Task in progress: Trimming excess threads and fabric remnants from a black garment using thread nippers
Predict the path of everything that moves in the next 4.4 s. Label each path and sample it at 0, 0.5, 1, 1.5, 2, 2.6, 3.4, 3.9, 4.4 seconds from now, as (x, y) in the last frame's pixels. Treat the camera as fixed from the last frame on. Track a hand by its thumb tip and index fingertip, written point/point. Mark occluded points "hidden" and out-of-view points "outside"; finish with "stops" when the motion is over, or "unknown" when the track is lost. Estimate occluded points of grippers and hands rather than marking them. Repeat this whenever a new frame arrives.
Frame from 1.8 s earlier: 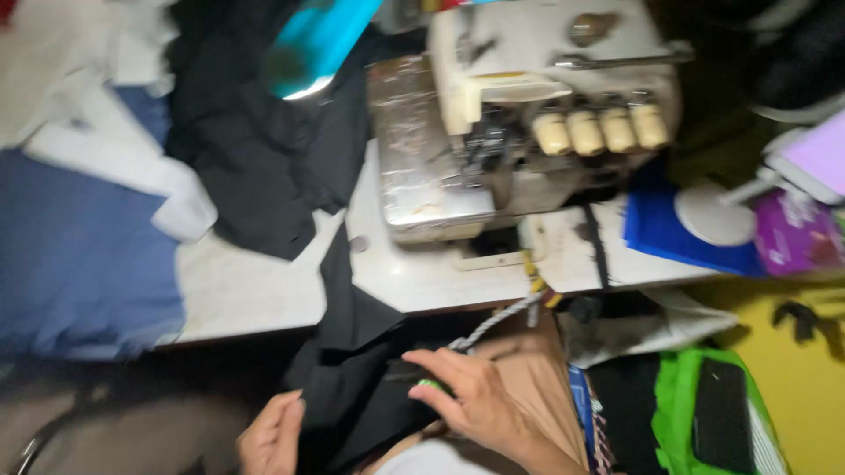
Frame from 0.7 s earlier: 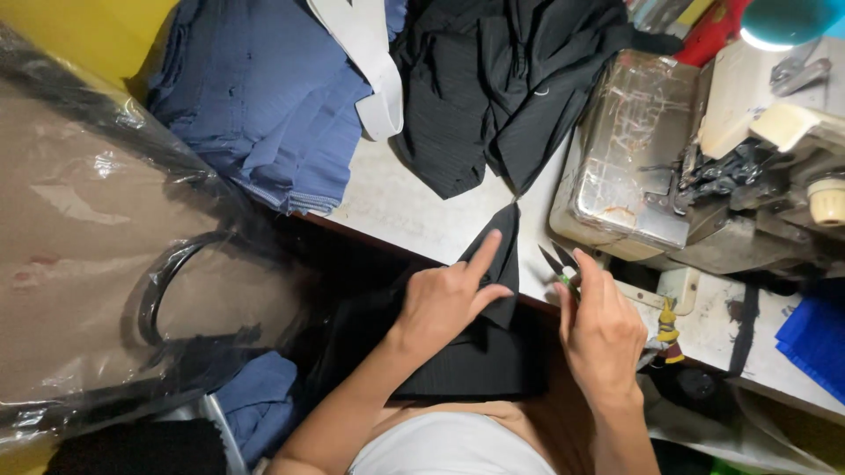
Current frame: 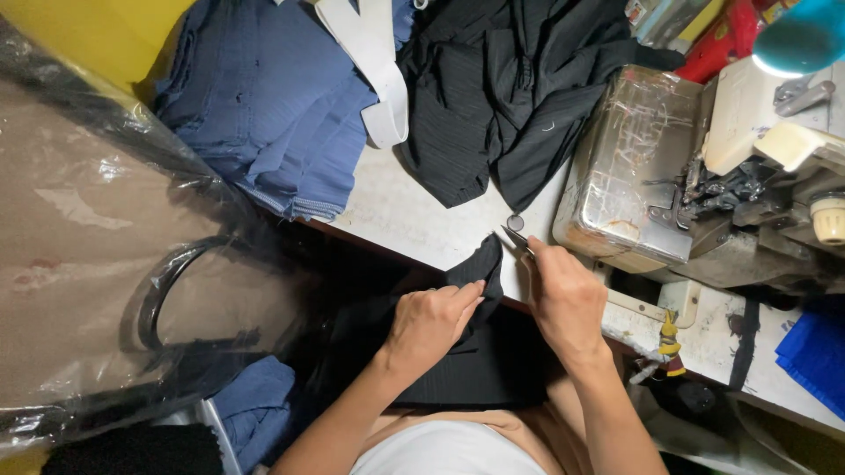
green-handled thread nippers: (527, 251) (568, 334) (567, 365) (562, 369) (568, 404) (499, 331) (513, 332) (583, 310) (516, 276)
black fabric piece: (473, 293) (433, 331) (433, 348) (465, 354) (465, 354) hidden hidden hidden hidden
black fabric piece: (535, 158) (535, 158) (535, 158) (535, 158) (525, 195) (462, 287) (475, 276) (496, 298) (481, 305)
left hand: (476, 297)/(481, 292) (328, 279)/(332, 264) (305, 324)/(321, 296) (417, 265)/(425, 251) (546, 210)/(523, 216) (448, 344)/(445, 340) (466, 339)/(461, 332) (483, 288)/(495, 286) (474, 304)/(481, 302)
right hand: (524, 260)/(531, 241) (551, 342)/(549, 322) (569, 368)/(566, 354) (560, 369)/(566, 358) (543, 400)/(561, 365) (491, 338)/(500, 313) (506, 340)/(511, 319) (577, 313)/(590, 291) (523, 285)/(522, 268)

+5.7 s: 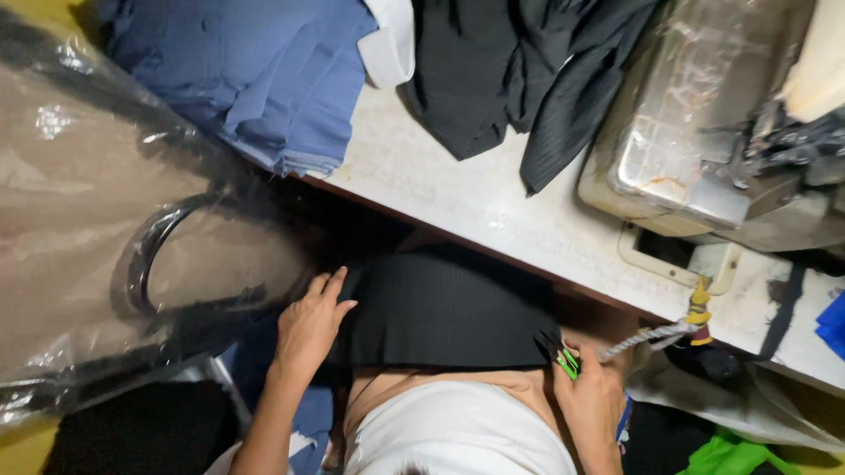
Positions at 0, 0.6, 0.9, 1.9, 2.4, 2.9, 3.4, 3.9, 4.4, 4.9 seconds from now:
green-handled thread nippers: (564, 359) (551, 396) (567, 352) (602, 318) (543, 263) (501, 338) (566, 340) (567, 326) (556, 321) (578, 365)
black fabric piece: (449, 314) (492, 333) (492, 333) (492, 333) (492, 333) (492, 333) hidden hidden hidden hidden
black fabric piece: (565, 139) (566, 112) (524, 233) (527, 208) (482, 316) (456, 354) (441, 319) (439, 319) (442, 313) (382, 326)
black fabric piece: hidden hidden hidden (555, 141) (555, 141) (555, 141) (555, 141) (555, 141) (555, 141) (566, 107)
left hand: (354, 301)/(342, 266) (563, 151)/(555, 146) (472, 279)/(472, 278) (547, 212)/(525, 190) (469, 337)/(453, 334) (471, 354)/(470, 331) (348, 315)/(350, 295) (331, 309)/(328, 298) (340, 301)/(325, 284) (585, 144)/(570, 127)
right hand: (562, 364)/(571, 352) (547, 395)/(539, 374) (540, 362)/(565, 316) (587, 315)/(612, 293) (549, 276)/(559, 253) (490, 336)/(480, 314) (553, 334)/(564, 354) (569, 328)/(570, 319) (559, 321)/(571, 325) (561, 363)/(574, 342)

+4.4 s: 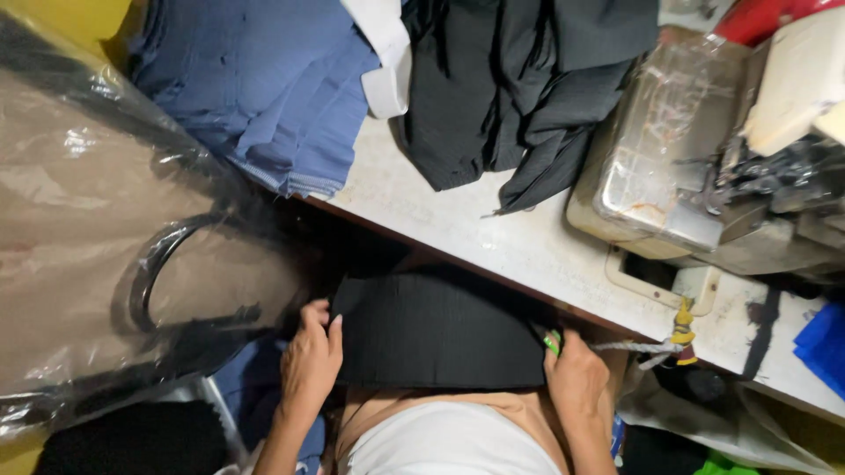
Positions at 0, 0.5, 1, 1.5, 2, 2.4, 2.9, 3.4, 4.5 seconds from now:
green-handled thread nippers: (551, 342) (573, 384) (562, 339) (531, 358) (586, 367) (604, 363) (531, 334) (529, 425) (570, 363)
black fabric piece: (442, 330) (392, 334) (392, 334) (392, 334) (392, 334) (392, 334) (392, 334) (392, 334) hidden
black fabric piece: (548, 169) (557, 138) (486, 286) (481, 300) (497, 278) (509, 373) (483, 388) (493, 436) (484, 354)
left hand: (340, 319)/(325, 302) (575, 172)/(562, 156) (469, 340)/(477, 332) (467, 354)/(469, 348) (535, 309)/(532, 312) (490, 391)/(499, 399) (454, 418)/(465, 425) (463, 430)/(476, 432) (450, 285)/(452, 273)
right hand: (553, 342)/(566, 345) (557, 381)/(568, 360) (552, 343)/(566, 320) (526, 365)/(540, 341) (573, 361)/(596, 340) (589, 357)/(613, 334) (524, 341)/(536, 319) (513, 427)/(493, 397) (564, 364)/(574, 336)

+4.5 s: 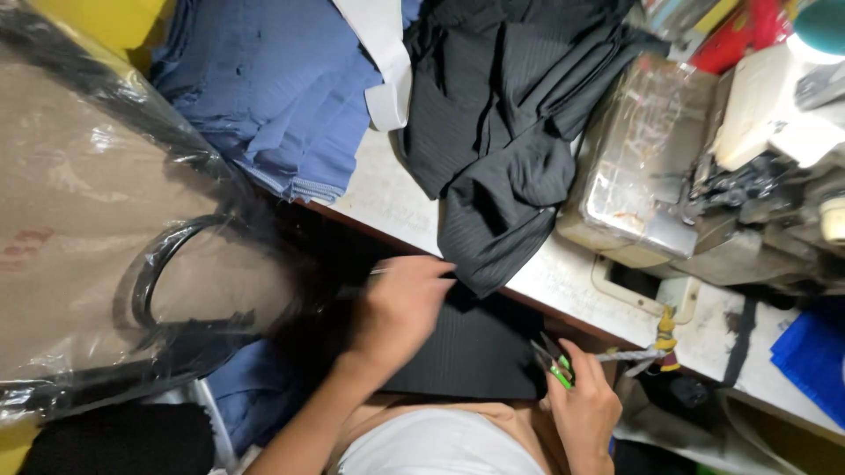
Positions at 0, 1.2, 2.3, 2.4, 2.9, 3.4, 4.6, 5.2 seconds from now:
green-handled thread nippers: (557, 367) (563, 324) (539, 292) (544, 340) (554, 373) (565, 373) (560, 370) (619, 367)
black fabric piece: (499, 218) (523, 225) (470, 342) (468, 363) (443, 338) (440, 340) (370, 330) (370, 330)
black fabric piece: hidden (544, 185) (544, 185) (544, 185) (544, 185) (544, 185) (498, 256) (481, 211)
left hand: (443, 283)/(445, 272) (530, 227)/(526, 213) (468, 360)/(473, 352) (472, 364)/(479, 357) (349, 321)/(343, 296) (319, 324)/(338, 301) (430, 317)/(437, 328) (547, 285)/(524, 207)
right hand: (552, 368)/(561, 340) (551, 327)/(568, 307) (527, 304)/(533, 277) (515, 368)/(520, 300) (538, 361)/(539, 371) (553, 363)/(559, 368) (529, 377)/(566, 334) (600, 356)/(624, 343)

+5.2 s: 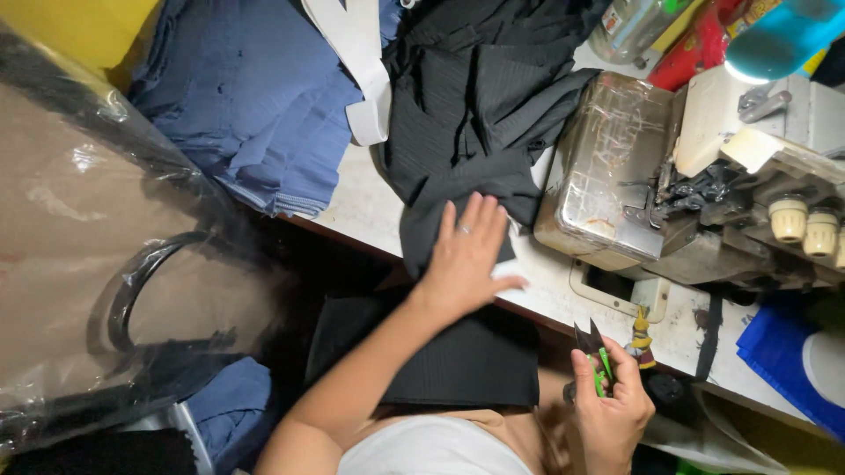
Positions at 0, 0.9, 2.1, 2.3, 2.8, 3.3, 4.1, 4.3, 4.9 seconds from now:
green-handled thread nippers: (598, 363) (515, 319) (543, 337) (495, 321) (513, 349) (590, 370) (554, 381) (563, 382) (521, 337)
black fabric piece: (462, 218) (475, 248) (460, 334) (453, 345) (455, 344) (425, 318) (360, 323) stops
black fabric piece: hidden hidden (488, 230) (488, 230) (488, 230) (488, 230) (488, 230) (487, 208) (467, 280)
left hand: (527, 287)/(503, 213) (466, 311)/(453, 305) (442, 361)/(449, 356) (431, 381)/(438, 377) (433, 381)/(434, 381) (276, 329)/(306, 325) (403, 307)/(424, 303) (525, 260)/(531, 223) (462, 339)/(452, 328)
right hand: (580, 354)/(602, 339) (515, 330)/(523, 306) (537, 338)/(549, 320) (502, 334)/(504, 310) (498, 359)/(493, 326) (564, 353)/(567, 358) (551, 386)/(552, 362) (568, 394)/(559, 355) (518, 345)/(529, 321)

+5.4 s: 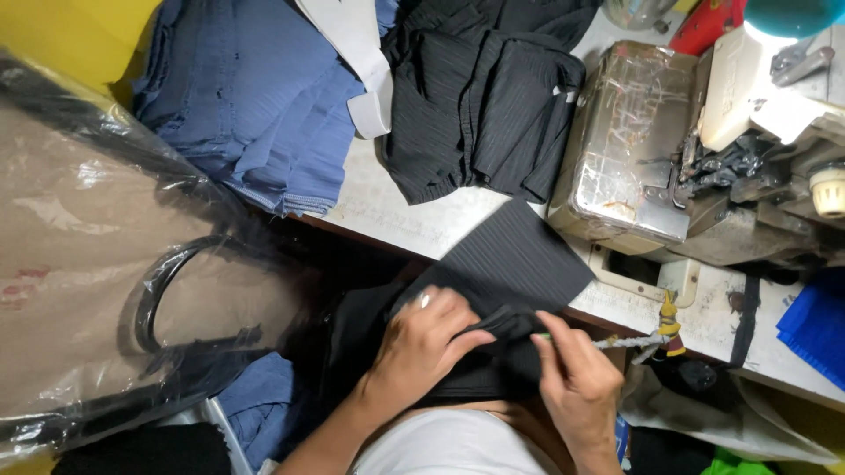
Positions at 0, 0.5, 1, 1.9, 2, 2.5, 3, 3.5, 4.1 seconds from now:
green-handled thread nippers: (541, 331) (590, 300) (561, 288) (534, 305) (541, 327) (611, 346) (561, 346) (603, 375) (509, 319)
black fabric piece: (502, 277) (494, 312) (492, 317) (495, 346) (495, 348) (453, 325) (347, 335) stops
black fabric piece: (526, 121) (526, 121) (526, 121) (526, 121) (526, 121) (526, 121) (526, 121) (494, 194) (463, 273)
left hand: (495, 337)/(474, 327) (499, 316)/(491, 324) (492, 331)/(488, 324) (487, 363)/(474, 364) (484, 365)/(472, 362) (350, 337)/(356, 336) (378, 317)/(386, 308) (529, 244)/(504, 220) (483, 337)/(476, 332)
right hand: (540, 335)/(543, 314) (588, 308)/(594, 283) (548, 300)/(553, 272) (535, 312)/(534, 301) (526, 335)/(527, 310) (587, 336)/(590, 331) (550, 348)/(568, 333) (586, 366)/(577, 339) (512, 332)/(514, 304)

